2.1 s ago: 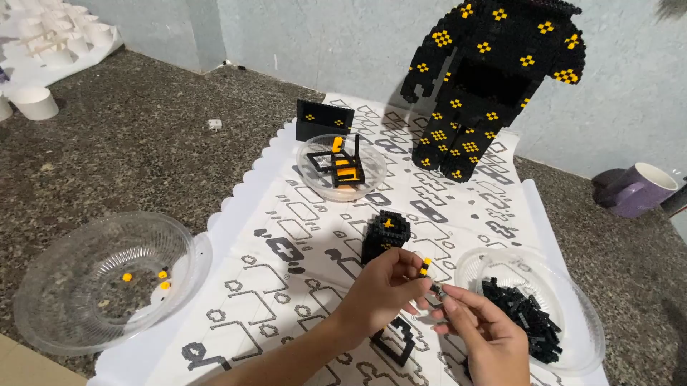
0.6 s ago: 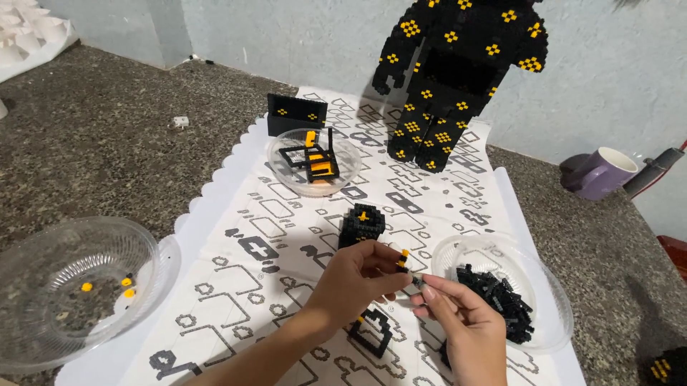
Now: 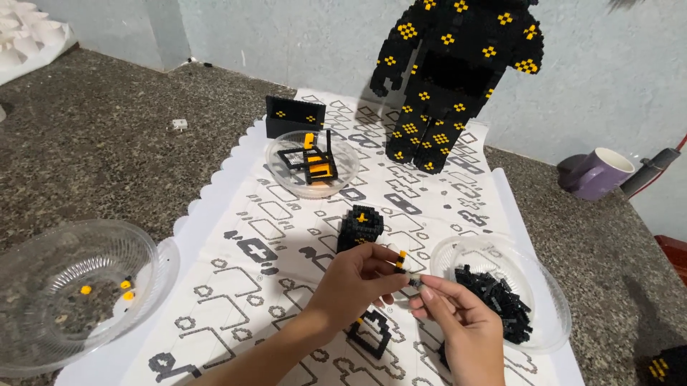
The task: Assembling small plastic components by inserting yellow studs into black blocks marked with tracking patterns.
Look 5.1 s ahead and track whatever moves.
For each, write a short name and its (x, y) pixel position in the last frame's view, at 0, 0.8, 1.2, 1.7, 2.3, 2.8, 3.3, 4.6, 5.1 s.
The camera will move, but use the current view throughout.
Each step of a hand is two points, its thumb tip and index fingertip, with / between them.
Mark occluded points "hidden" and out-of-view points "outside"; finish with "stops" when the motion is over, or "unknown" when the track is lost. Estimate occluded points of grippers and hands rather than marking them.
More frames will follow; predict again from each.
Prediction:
small black and yellow brick assembly: (401, 265) (401, 266) (401, 266) (401, 267) (400, 268) (392, 285) (394, 286) (396, 279) (397, 277)
small white plastic hammer: hidden hidden hidden hidden hidden (393, 261) (408, 267) (349, 280) (349, 280)
left hand: (408, 277)/(401, 266) (407, 278)/(399, 265) (406, 278)/(400, 264) (407, 278)/(400, 266) (406, 273)/(400, 270) (346, 282)/(368, 271) (391, 266)/(390, 285) (314, 355)/(328, 346) unknown
right hand: (426, 294)/(421, 280) (424, 292)/(420, 276) (425, 293)/(421, 276) (426, 292)/(421, 277) (412, 299)/(411, 282) (407, 301)/(406, 281) (410, 299)/(415, 283) (412, 297)/(411, 271) (414, 297)/(412, 270)

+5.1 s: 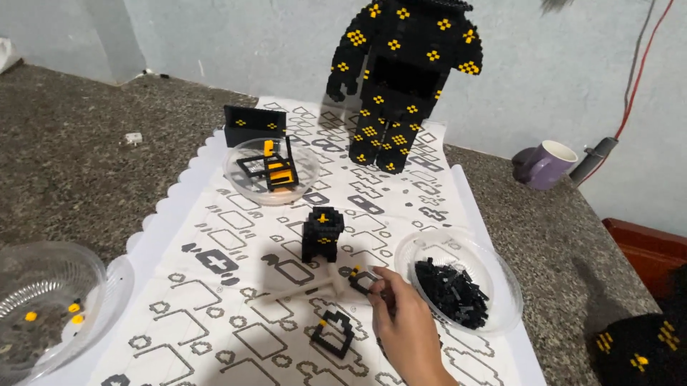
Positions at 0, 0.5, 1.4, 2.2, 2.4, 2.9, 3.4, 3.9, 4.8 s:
small white plastic hammer: (311, 287) (311, 287) (311, 287) (311, 287) (311, 287) (320, 288) (329, 288) (369, 271) (350, 271)

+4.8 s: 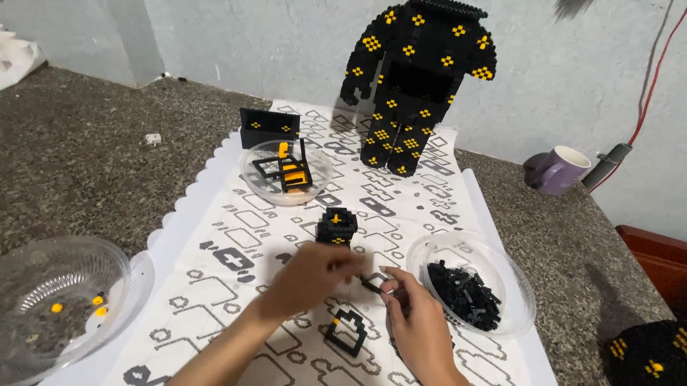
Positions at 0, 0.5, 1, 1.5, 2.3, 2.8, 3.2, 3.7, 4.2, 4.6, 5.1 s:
small white plastic hammer: (365, 264) (367, 255) (376, 279) (365, 254) (380, 277) (376, 272) (365, 262) (365, 273) (376, 270) (366, 264) (369, 268)
left hand: (360, 264)/(366, 269) (363, 258)/(371, 263) (373, 278)/(378, 282) (361, 261)/(368, 264) (379, 279)/(383, 287) (372, 275)/(361, 292) (361, 266)/(365, 269) (371, 269)/(367, 286) (374, 272)/(379, 277) (368, 264)/(371, 270) (368, 267)/(359, 285)

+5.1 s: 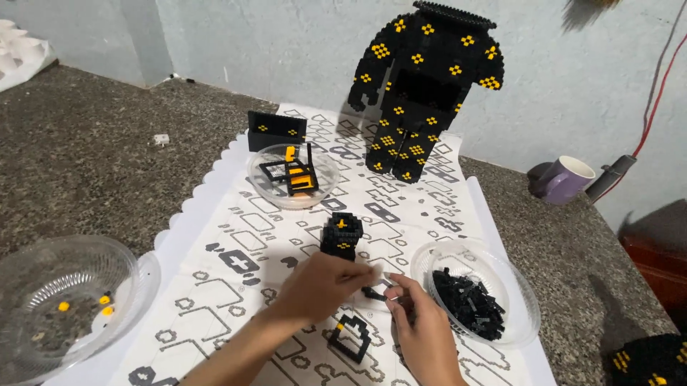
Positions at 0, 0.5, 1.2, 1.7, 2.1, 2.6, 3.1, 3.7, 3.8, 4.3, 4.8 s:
small black and yellow brick assembly: (372, 293) (377, 294) (374, 291) (375, 293) (371, 290) (375, 291) (381, 281) (376, 274) (375, 272) (367, 259) (367, 260)
small white plastic hammer: (376, 273) (382, 277) (365, 272) (367, 278) (362, 263) (365, 271) hidden hidden hidden hidden hidden
left hand: (375, 272)/(365, 290) (381, 280)/(383, 281) (367, 269)/(362, 287) (372, 274)/(375, 277) (360, 260)/(366, 266) (354, 272)/(358, 270) (374, 275)/(363, 275) (386, 291)/(383, 282) (385, 288)/(371, 287) (376, 269)/(377, 260) (376, 270)/(378, 260)
right hand: (395, 306)/(387, 280) (394, 303)/(388, 283) (395, 303)/(388, 280) (394, 303)/(389, 280) (389, 303)/(390, 279) (385, 304)/(389, 281) (394, 299)/(400, 279) (397, 299)/(406, 278) (397, 298)/(406, 277) (485, 274)/(485, 265) (454, 309)/(456, 276)

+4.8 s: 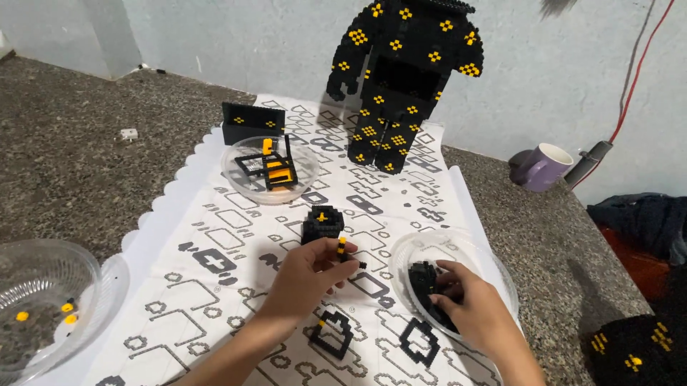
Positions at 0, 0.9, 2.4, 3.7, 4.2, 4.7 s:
right hand: (436, 298)/(437, 266) (435, 315)/(432, 276) (456, 294)/(440, 255) (454, 293)/(438, 265) (455, 294)/(442, 259) (439, 305)/(435, 271)

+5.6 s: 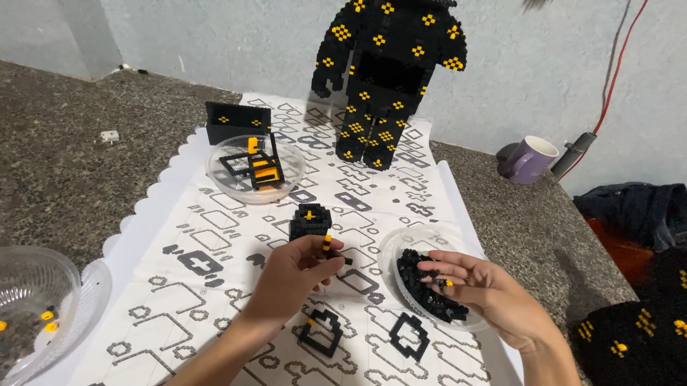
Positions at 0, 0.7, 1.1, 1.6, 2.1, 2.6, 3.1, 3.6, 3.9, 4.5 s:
small black and yellow brick assembly: (332, 250) (332, 250) (332, 250) (339, 253) (349, 266) (344, 277) (347, 284) (337, 271) (338, 271) (216, 288)
small black brick: (434, 274) (437, 272) (439, 272) (419, 277) (396, 282) (373, 287) (371, 285) (370, 283) (370, 281) (346, 290)
left hand: (342, 261)/(345, 249) (343, 262)/(345, 251) (343, 261)/(345, 250) (348, 265)/(349, 252) (362, 283)/(360, 267) (363, 288)/(364, 283) (368, 297)/(364, 286) (360, 282)/(358, 279) (361, 283)/(359, 279) (237, 289)/(236, 297)
right hand: (444, 290)/(426, 255) (453, 285)/(430, 253) (450, 283)/(430, 251) (432, 279)/(427, 239) (381, 292)/(382, 266) (372, 297)/(380, 251) (372, 303)/(409, 231) (368, 293)/(368, 275) (368, 290)/(373, 269) (347, 297)/(343, 278)

